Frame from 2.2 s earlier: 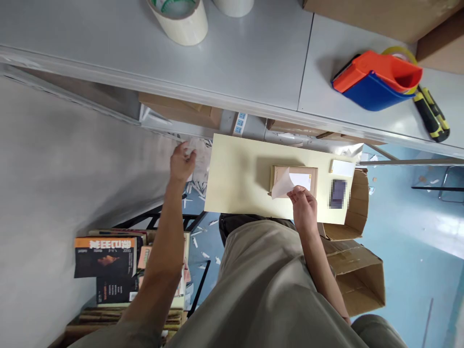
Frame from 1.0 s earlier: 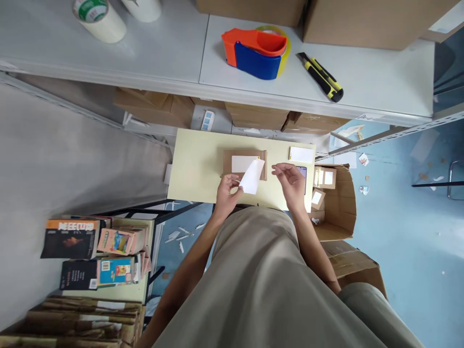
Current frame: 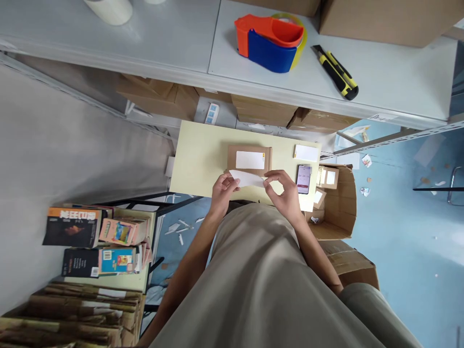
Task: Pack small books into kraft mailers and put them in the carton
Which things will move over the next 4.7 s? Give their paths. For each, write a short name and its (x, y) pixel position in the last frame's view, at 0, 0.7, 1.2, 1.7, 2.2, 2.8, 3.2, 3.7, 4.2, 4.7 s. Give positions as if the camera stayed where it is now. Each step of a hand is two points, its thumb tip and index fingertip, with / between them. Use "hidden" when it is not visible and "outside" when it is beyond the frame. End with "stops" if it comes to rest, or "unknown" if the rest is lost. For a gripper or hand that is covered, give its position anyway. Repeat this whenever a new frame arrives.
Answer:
white adhesive label: (247, 179) (249, 160) (249, 161) (249, 160) (246, 160) (243, 161) (248, 161) (248, 162) hidden hidden
small kraft mailer box: (249, 159) (249, 159) (249, 159) (249, 159) (249, 159) (249, 159) (249, 161) (250, 163) (250, 190) (270, 204)
left hand: (238, 179)/(234, 176) (236, 158)/(237, 160) (236, 156)/(237, 159) (236, 157)/(237, 160) (236, 157)/(237, 159) (237, 163)/(234, 160) (237, 168)/(232, 161) (233, 177)/(229, 174) (226, 189)/(226, 186) (252, 204)/(252, 200)
right hand: (265, 183)/(264, 185) (264, 159)/(264, 163) (264, 160)/(263, 162) (258, 164)/(259, 164) (241, 157)/(246, 165) (236, 153)/(243, 161) (243, 165)/(252, 166) (261, 178)/(266, 176) (264, 195)/(266, 193) (298, 216)/(294, 216)

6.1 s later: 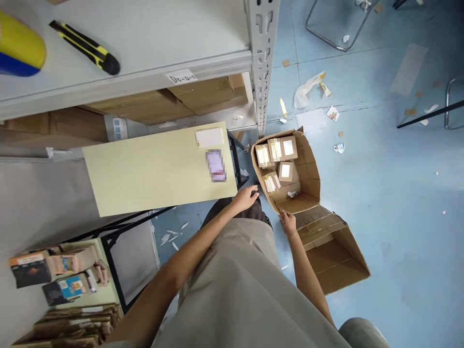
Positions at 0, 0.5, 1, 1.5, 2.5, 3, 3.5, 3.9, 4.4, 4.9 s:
small book with blue back and cartoon cover: (71, 287) (71, 287) (71, 287) (71, 287) (74, 293) (75, 296) (49, 304) (25, 271) (47, 208) (50, 192)
left hand: (258, 194)/(260, 188) (219, 206)/(228, 200) (59, 267)/(86, 246) outside/(19, 313) (63, 304)/(72, 299) (60, 312)/(68, 306) (17, 330)/(39, 313) outside/(7, 279) outside/(25, 207) (11, 211)/(41, 196)

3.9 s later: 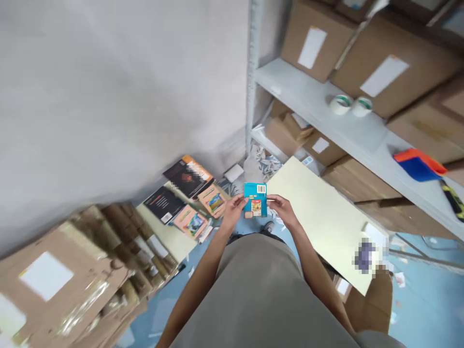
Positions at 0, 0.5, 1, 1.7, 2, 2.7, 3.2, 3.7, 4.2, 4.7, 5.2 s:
small book with blue back and cartoon cover: (255, 200) (331, 199) (343, 196) (342, 201) (337, 202) (330, 205) (336, 206) (337, 202) (335, 201) (333, 197) (340, 193)
left hand: (250, 198)/(249, 195) (336, 194)/(327, 190) (352, 201)/(344, 197) (341, 198)/(330, 196) (342, 202)/(332, 199) (329, 202)/(319, 195) (331, 201)/(329, 202) (334, 200)/(326, 199) (338, 195)/(327, 197) (337, 191)/(327, 193) (340, 208)/(340, 195)
right hand: (267, 203)/(266, 198) (346, 207)/(342, 204) (350, 202)/(341, 198) (362, 204)/(346, 203) (354, 206)/(345, 202) (350, 211)/(338, 206) (349, 209)/(344, 208) (352, 207)/(349, 208) (351, 204)/(341, 207) (350, 204)/(337, 200) (348, 200)/(333, 198)

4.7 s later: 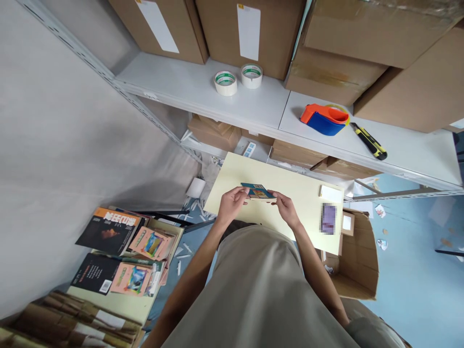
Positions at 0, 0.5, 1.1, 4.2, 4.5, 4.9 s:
small book with blue back and cartoon cover: (258, 191) (261, 185) (251, 195) (240, 176) stops
white foam wrapping sheet: hidden hidden hidden (192, 179) (178, 174) (146, 164)
left hand: (250, 189)/(250, 191) (264, 203)/(261, 189) (242, 199)/(241, 197) (197, 186)/(198, 190) (184, 189)/(185, 191) (143, 184)/(145, 187)
right hand: (273, 194)/(265, 192) (263, 195)/(257, 194) (253, 195)/(251, 195) (198, 180)/(202, 178) (189, 174)/(192, 174) (159, 158)/(166, 159)

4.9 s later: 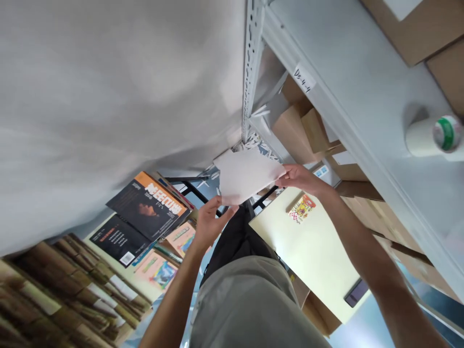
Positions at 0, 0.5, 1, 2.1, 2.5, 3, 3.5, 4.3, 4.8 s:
small book with blue back and cartoon cover: (302, 207) (302, 207) (302, 207) (302, 207) (302, 207) (302, 207) (302, 205) (312, 207) (335, 259)
white foam wrapping sheet: (246, 175) (277, 200) (359, 266) (311, 253) (305, 244) (303, 239) (296, 235) (302, 241) (310, 244)
left hand: (236, 205)/(231, 204) (255, 234)/(255, 219) (351, 322)/(341, 296) (308, 265)/(314, 256) (290, 249)/(288, 232) (286, 238)/(286, 229) (301, 205)/(296, 195) (312, 207)/(309, 200) (339, 259)/(326, 251)
right hand: (274, 184)/(271, 179) (336, 225)/(327, 221) (448, 326)/(419, 301) (343, 287)/(339, 279) (340, 281)/(335, 275) (318, 251)/(313, 249) (295, 221)/(291, 231) (297, 219)/(292, 231) (329, 267)/(325, 268)

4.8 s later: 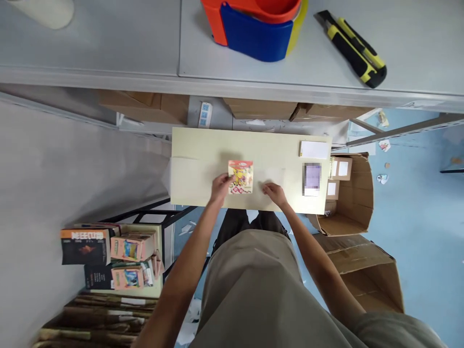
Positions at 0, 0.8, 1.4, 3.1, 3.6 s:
small book with blue back and cartoon cover: (241, 177) (259, 186) (258, 180) (247, 183) (242, 181)
white foam wrapping sheet: (225, 182) (230, 182) (222, 181) (207, 176) (205, 175)
left hand: (236, 174)/(233, 176) (255, 185)/(253, 188) (254, 185)/(253, 188) (248, 194)/(245, 188) (241, 196)/(244, 200)
right hand: (262, 185)/(263, 189) (284, 194)/(284, 198) (254, 192)/(252, 192) (253, 178)/(247, 179) (245, 166)/(245, 167)

